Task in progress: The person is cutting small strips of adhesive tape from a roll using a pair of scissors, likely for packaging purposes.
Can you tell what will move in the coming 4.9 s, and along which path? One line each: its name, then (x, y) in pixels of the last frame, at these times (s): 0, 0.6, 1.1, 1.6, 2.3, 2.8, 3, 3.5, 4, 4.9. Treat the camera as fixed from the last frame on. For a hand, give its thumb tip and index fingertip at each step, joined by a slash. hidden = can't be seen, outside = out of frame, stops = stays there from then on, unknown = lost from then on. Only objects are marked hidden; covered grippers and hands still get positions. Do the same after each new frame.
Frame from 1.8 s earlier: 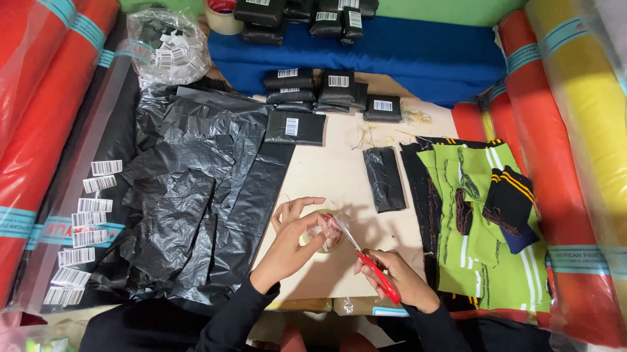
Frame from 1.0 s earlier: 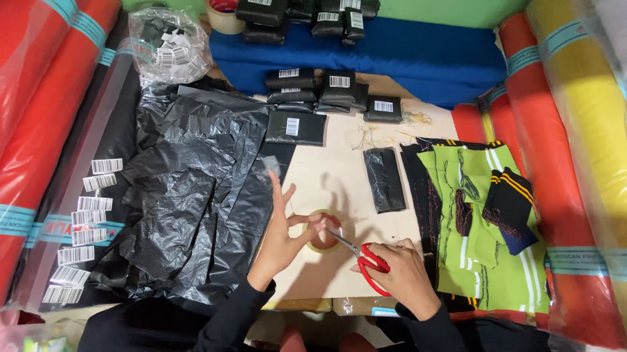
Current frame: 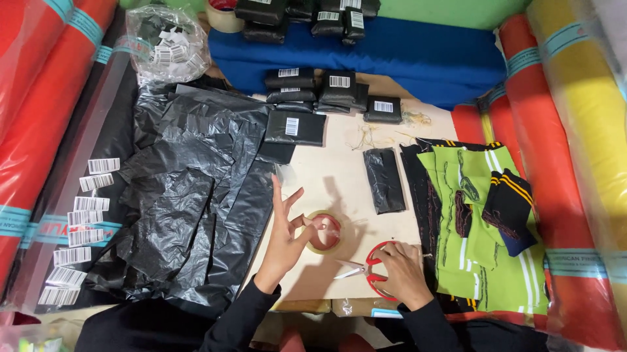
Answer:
wide piece of clear tape: (275, 171) (296, 186) (314, 188) (326, 190) (286, 191) (295, 200) (297, 208) (307, 218) (310, 222) (329, 228)
small clear tape strip: (328, 230) (338, 236) (343, 240) (344, 239) (347, 220) (345, 217) (344, 216) (349, 212) hidden hidden
left hand: (314, 224)/(273, 177) (327, 236)/(297, 192) (333, 239)/(313, 195) (337, 238)/(326, 200) (310, 234)/(284, 195) (304, 228)/(300, 204) (299, 221)/(301, 214) (304, 219)/(305, 215) (304, 215)/(308, 217) (322, 233)/(325, 236)
right hand: (372, 283)/(374, 261) (352, 245)/(347, 235) (350, 242)/(346, 246) (352, 246)/(348, 245) (358, 224)/(355, 221) (347, 221)/(348, 218) (347, 220)/(347, 216) (352, 223)/(364, 203) (388, 283)/(386, 256) (377, 297)/(368, 287)

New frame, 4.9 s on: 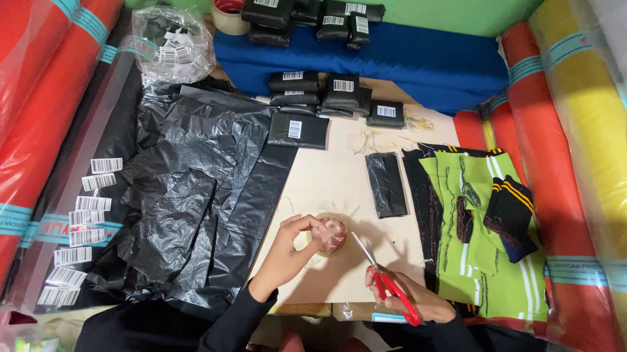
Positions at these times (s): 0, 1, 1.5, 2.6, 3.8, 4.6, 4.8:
wide piece of clear tape: (331, 232) (333, 230) (334, 230) (308, 178) (295, 178) (307, 187) (311, 185)
left hand: (324, 237)/(327, 240) (338, 248)/(336, 251) (339, 247)/(338, 251) (321, 235)/(299, 189) (318, 232)/(288, 186) (334, 238)/(306, 195) (331, 240)/(311, 199)
right hand: (378, 302)/(368, 291) (363, 282)/(359, 286) (364, 280)/(366, 289) (356, 280)/(371, 281) (369, 254)/(364, 251) (348, 239)/(344, 242) (345, 241)/(341, 244)

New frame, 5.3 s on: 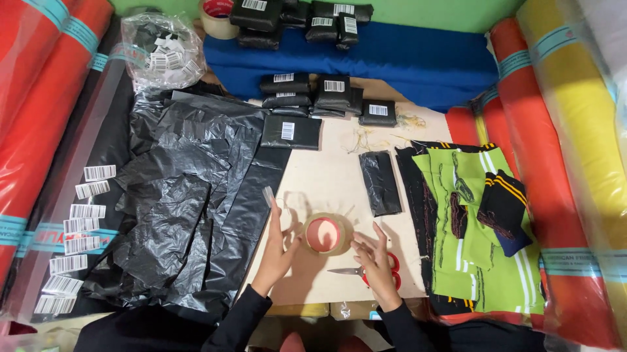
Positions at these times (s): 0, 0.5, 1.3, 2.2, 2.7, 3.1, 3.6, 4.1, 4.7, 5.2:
red-handled scissors: (364, 271) (364, 271) (364, 271) (364, 271) (364, 271) (364, 275) (366, 285) (349, 318) (376, 277) (366, 277)
wide piece of clear tape: (269, 197) (288, 218) (292, 242) (296, 230) (306, 242) (312, 228) (319, 239) (329, 249) (334, 261) (330, 245)
small clear tape strip: (350, 238) (345, 217) (338, 210) (340, 209) hidden hidden hidden hidden hidden hidden
left hand: (300, 234)/(271, 200) (313, 260)/(287, 223) (286, 242)/(292, 232) (289, 230)/(293, 220) (295, 232)/(259, 192) (304, 232)/(279, 186) (313, 242)/(307, 193) (318, 256)/(317, 200) (325, 268)/(334, 210) (319, 240)/(323, 212)
right hand: (360, 244)/(372, 223) (354, 221)/(359, 205) (340, 217)/(344, 214) (340, 218)/(346, 199) (370, 267)/(372, 255) (383, 286)/(379, 268) (367, 295)/(370, 274) (358, 320)/(341, 298) (350, 260)/(353, 255) (340, 252)/(342, 248)

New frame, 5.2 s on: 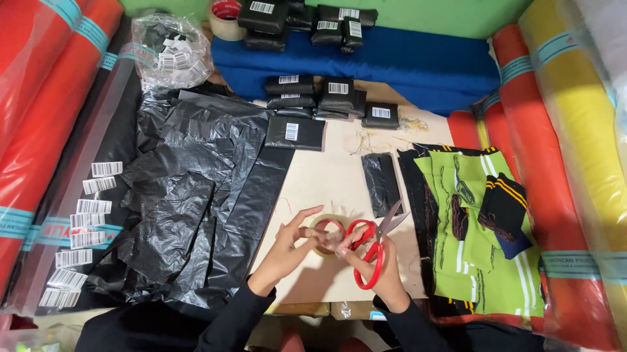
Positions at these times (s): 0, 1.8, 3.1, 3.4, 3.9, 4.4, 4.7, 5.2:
red-handled scissors: (373, 242) (442, 225) (416, 210) (421, 211) (402, 216) (393, 222) (373, 259) (356, 259)
wide piece of clear tape: (332, 242) (367, 228) (348, 230) (364, 219) (352, 226) (340, 229) (332, 218) (334, 224)
left hand: (321, 236)/(326, 209) (300, 226)/(309, 227) (327, 244)/(332, 246) (307, 232)/(316, 228) (344, 232)/(333, 201) (334, 232)/(312, 201) (323, 217)/(300, 190) (328, 220)/(307, 195)
right hand: (342, 249)/(345, 245) (393, 224)/(407, 221) (379, 212)/(385, 209) (382, 211)/(388, 209) (366, 220)/(369, 214) (377, 224)/(375, 214) (367, 275)/(347, 258) (345, 281)/(337, 263)

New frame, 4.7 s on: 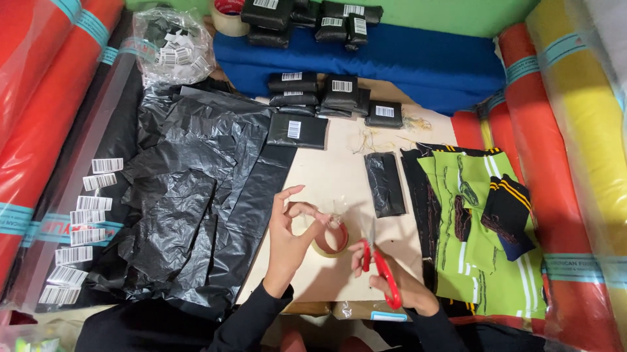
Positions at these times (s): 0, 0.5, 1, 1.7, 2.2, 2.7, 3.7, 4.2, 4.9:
red-handled scissors: (376, 260) (359, 260) (362, 258) (362, 256) (363, 254) (362, 252) (368, 270) stops
wide piece of clear tape: (335, 218) (337, 224) (338, 225) (338, 224) (338, 224) (285, 190) (286, 190) (298, 197) (294, 197)
small clear tape strip: hidden hidden hidden hidden hidden (328, 223) (325, 227) (335, 231) (333, 239)
left hand: (326, 217)/(303, 190) (330, 221)/(310, 194) (333, 222)/(313, 194) (332, 223)/(313, 194) (331, 220)/(310, 194) (320, 221)/(267, 174) (310, 217)/(276, 176) (323, 225)/(291, 186) (317, 225)/(287, 188)
right hand: (370, 276)/(349, 258) (348, 282)/(339, 263) (349, 267)/(343, 263) (354, 260)/(347, 269) (356, 254)/(355, 271) (348, 265)/(370, 254) (379, 277)/(370, 262) (356, 239)/(347, 229) (343, 238)/(339, 241)

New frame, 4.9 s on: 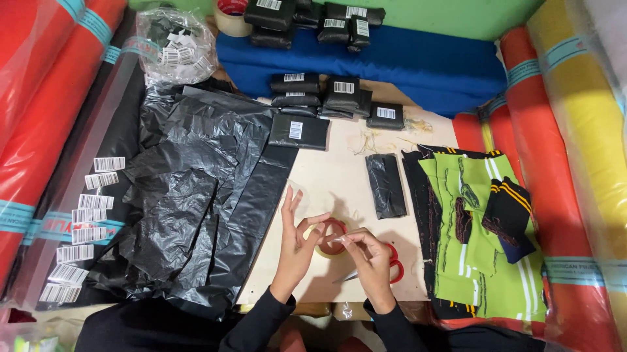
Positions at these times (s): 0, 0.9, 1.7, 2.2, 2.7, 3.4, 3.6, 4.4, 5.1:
red-handled scissors: (377, 269) (377, 269) (377, 269) (377, 269) (373, 273) (374, 283) (367, 278) (362, 271) (363, 269)
wide piece of clear tape: (297, 197) (291, 205) (293, 206) (303, 212) (314, 214) (333, 232) (336, 233) (336, 237) (335, 239)
small clear tape strip: (335, 240) (353, 217) (354, 218) (356, 214) hidden hidden hidden hidden hidden
left hand: (320, 225)/(290, 188) (292, 222)/(272, 192) (290, 220)/(271, 191) (298, 223)/(283, 194) (298, 219)/(285, 192) (322, 230)/(300, 198) (327, 235)/(306, 201) (334, 241)/(313, 206) (335, 238)/(313, 204)
right hand: (345, 239)/(341, 241) (355, 221)/(357, 221) (351, 227)/(355, 221) (373, 236)/(373, 236) (388, 279)/(382, 263) (363, 305)/(355, 282) (360, 302)/(344, 277) (352, 290)/(345, 276) (357, 279)/(347, 281)

